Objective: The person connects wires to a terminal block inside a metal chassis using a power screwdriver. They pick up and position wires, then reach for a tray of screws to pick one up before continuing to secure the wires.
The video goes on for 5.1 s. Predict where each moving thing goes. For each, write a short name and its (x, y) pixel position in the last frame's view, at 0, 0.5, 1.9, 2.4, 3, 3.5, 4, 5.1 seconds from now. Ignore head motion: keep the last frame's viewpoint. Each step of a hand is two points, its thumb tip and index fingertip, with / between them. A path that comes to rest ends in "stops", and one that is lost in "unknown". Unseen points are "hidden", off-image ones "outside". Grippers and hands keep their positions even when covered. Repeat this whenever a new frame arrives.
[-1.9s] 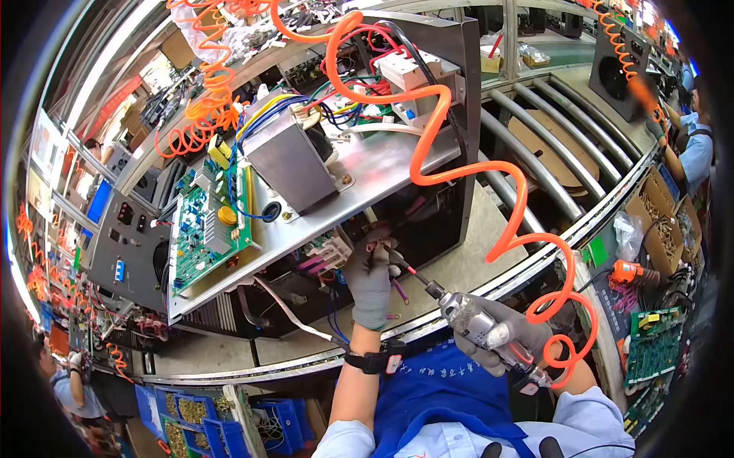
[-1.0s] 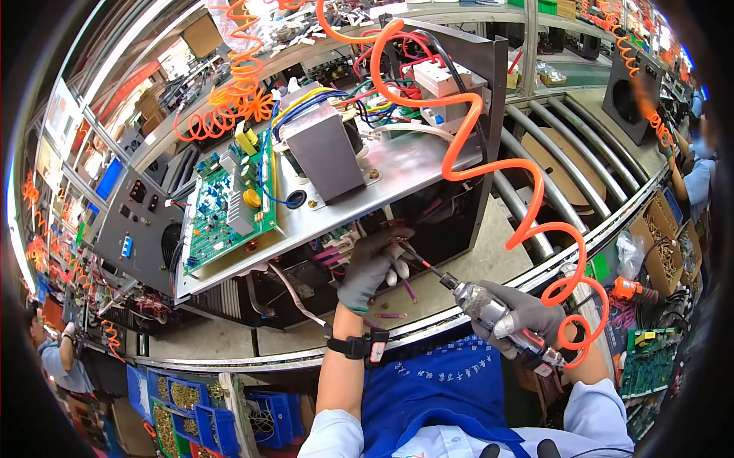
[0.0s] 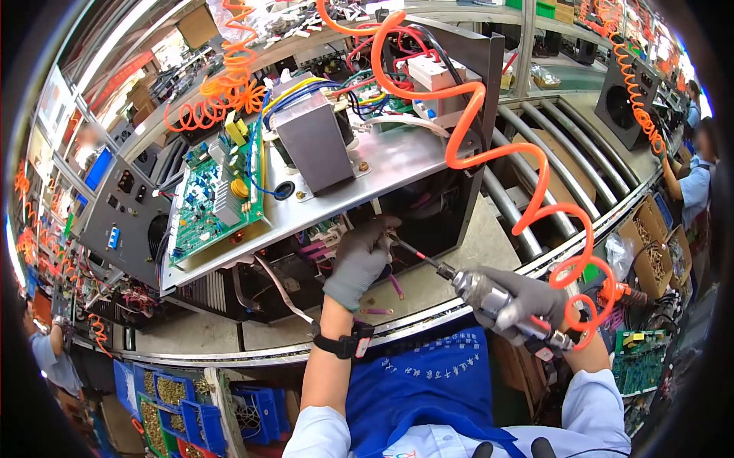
silver pneumatic screwdriver: (498, 305) (490, 320) (445, 322) (422, 334) (451, 371) (450, 374) (455, 376) (460, 393)
left hand: (380, 237)/(395, 222) (397, 235)/(398, 232) (388, 230)/(404, 233) (386, 232)/(405, 233) (361, 308)/(360, 299) (376, 301)/(380, 296) (369, 297)/(378, 301) (378, 331)/(386, 339)
right hand: (501, 330)/(467, 296) (498, 316)/(459, 311) (451, 318)/(418, 311) (404, 346)/(403, 309) (448, 368)/(434, 362) (439, 388)/(427, 355) (446, 392)/(427, 367) (449, 414)/(432, 379)

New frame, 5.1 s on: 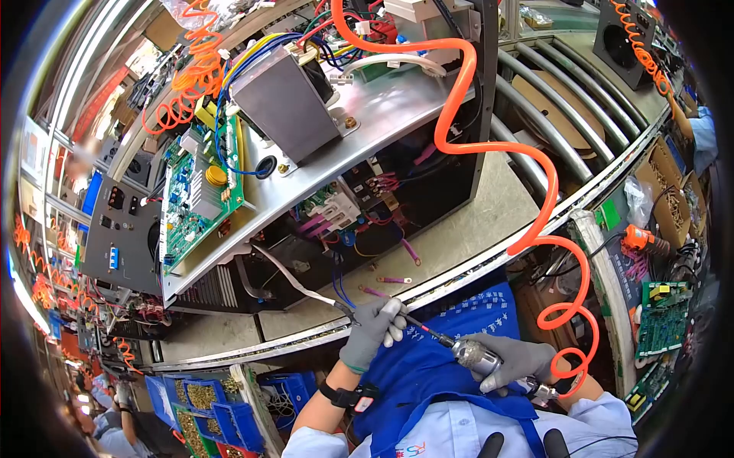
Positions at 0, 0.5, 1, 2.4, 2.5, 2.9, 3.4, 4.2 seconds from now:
silver pneumatic screwdriver: (491, 364) (484, 355) (486, 348) (454, 300) (454, 300) (447, 306) (448, 308) (440, 316)
blue wire with purple-sleeved terminal: (393, 279) (396, 280) (399, 281) (347, 204) (346, 205) (350, 202) (350, 201) hidden
left hand: (396, 304)/(406, 311) (387, 281)/(403, 282) (389, 278)/(388, 272) (332, 224)/(333, 213) (332, 223)/(332, 209) (331, 219)/(333, 209) (333, 219)/(335, 210) (430, 331)/(438, 326)
right hand: (480, 388)/(459, 350) (471, 384)/(456, 333) (475, 376)/(459, 324) (441, 325)/(428, 283) (445, 320)/(423, 281) (432, 325)/(419, 288) (432, 325)/(419, 289) (423, 329)/(414, 292)

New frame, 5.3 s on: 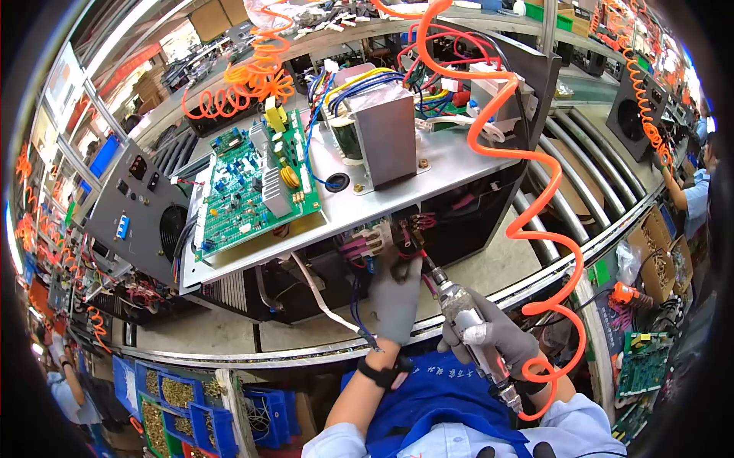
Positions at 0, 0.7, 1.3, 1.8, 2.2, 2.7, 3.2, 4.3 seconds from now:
silver pneumatic screwdriver: (473, 332) (483, 350) (497, 369) (506, 373) (516, 382) (518, 268) (518, 269) (502, 271)
left hand: (412, 260)/(401, 255) (414, 262)/(404, 258) (431, 310)/(423, 310) (432, 300)/(423, 296) (435, 292)/(441, 302) (464, 314)/(458, 311) (426, 367)/(419, 348) (131, 408)/(135, 397)
right hand: (465, 341)/(445, 301) (477, 366)/(456, 314) (492, 397)/(482, 337) (497, 395)/(489, 343) (505, 401)/(494, 355) (502, 287)/(500, 272) (519, 289)/(512, 285) (497, 312)/(495, 270)

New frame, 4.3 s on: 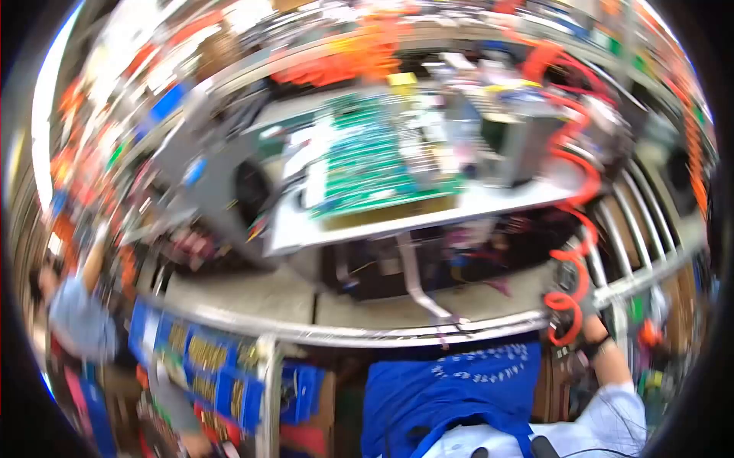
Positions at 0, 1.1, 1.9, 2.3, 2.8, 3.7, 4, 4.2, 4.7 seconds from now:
silver pneumatic screwdriver: (565, 286) (560, 269) stops
manual screwdriver with taped handle: hidden (475, 252) (472, 248) (470, 248) (467, 248) (473, 243) (497, 254) (497, 254) (502, 259)
left hand: (157, 365)/(164, 352) (464, 273)/(463, 254) (460, 269)/(461, 250) (457, 265)/(459, 247) (454, 266)/(457, 247) (461, 256)/(463, 243) (497, 279)/(493, 263) (496, 279)/(491, 263) (502, 274)/(509, 282)
right hand: (552, 324)/(558, 284) (609, 244)/(632, 218) (631, 120)/(627, 96) (628, 122)/(628, 96) (633, 125)/(632, 96) (634, 124)/(636, 97) (629, 122)/(628, 98) (637, 131)/(639, 104) (635, 127)/(636, 99)

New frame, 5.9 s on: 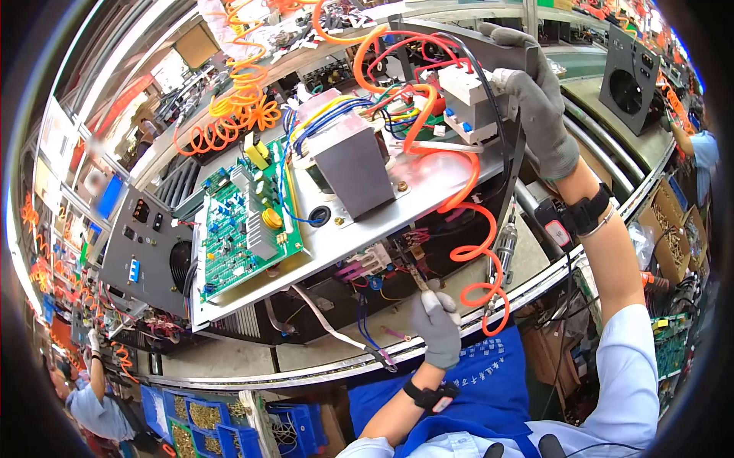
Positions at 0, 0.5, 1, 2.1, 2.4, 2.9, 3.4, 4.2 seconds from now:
manual screwdriver with taped handle: (419, 281) (403, 285) (410, 282) (405, 277) (390, 282) (367, 275) (385, 305) (412, 346)
left hand: (425, 291)/(439, 290) (405, 296)/(403, 288) (412, 293)/(428, 291) (406, 287)/(424, 295) (387, 292)/(401, 304) (364, 282)/(356, 281) (377, 278)/(376, 276) (410, 361)/(402, 358)
right hand: (508, 73)/(493, 39) (508, 68)/(493, 33) (513, 70)/(499, 29) (509, 72)/(499, 37) (509, 71)/(499, 38) (510, 75)/(497, 36) (512, 75)/(497, 56) (512, 86)/(500, 36)

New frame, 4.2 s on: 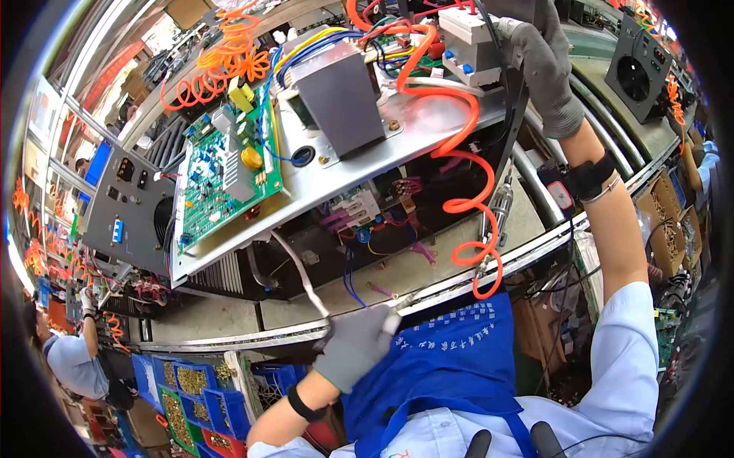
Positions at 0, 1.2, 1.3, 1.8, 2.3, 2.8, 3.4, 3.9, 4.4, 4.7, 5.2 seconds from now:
manual screwdriver with taped handle: (399, 305) (324, 276) (327, 272) (322, 285) (352, 337) (307, 364) (302, 383) (290, 406) (309, 403) (318, 382) (415, 327)
left hand: (397, 320)/(388, 317) (318, 300)/(332, 299) (314, 306)/(327, 303) (312, 310)/(325, 305) (314, 300)/(321, 295) (253, 407)/(248, 411) (238, 430)/(230, 431) outside outside/(245, 456) outside/(246, 457) (252, 427)/(247, 415)
right hand: (518, 34)/outside (329, 289)/(332, 274) (332, 290)/(334, 275) (334, 309)/(330, 287) (366, 357)/(367, 331) (308, 392)/(320, 345) (314, 418)/(318, 378) (308, 437)/(303, 401) (326, 433)/(322, 398) (340, 413)/(329, 391) (432, 356)/(409, 348)

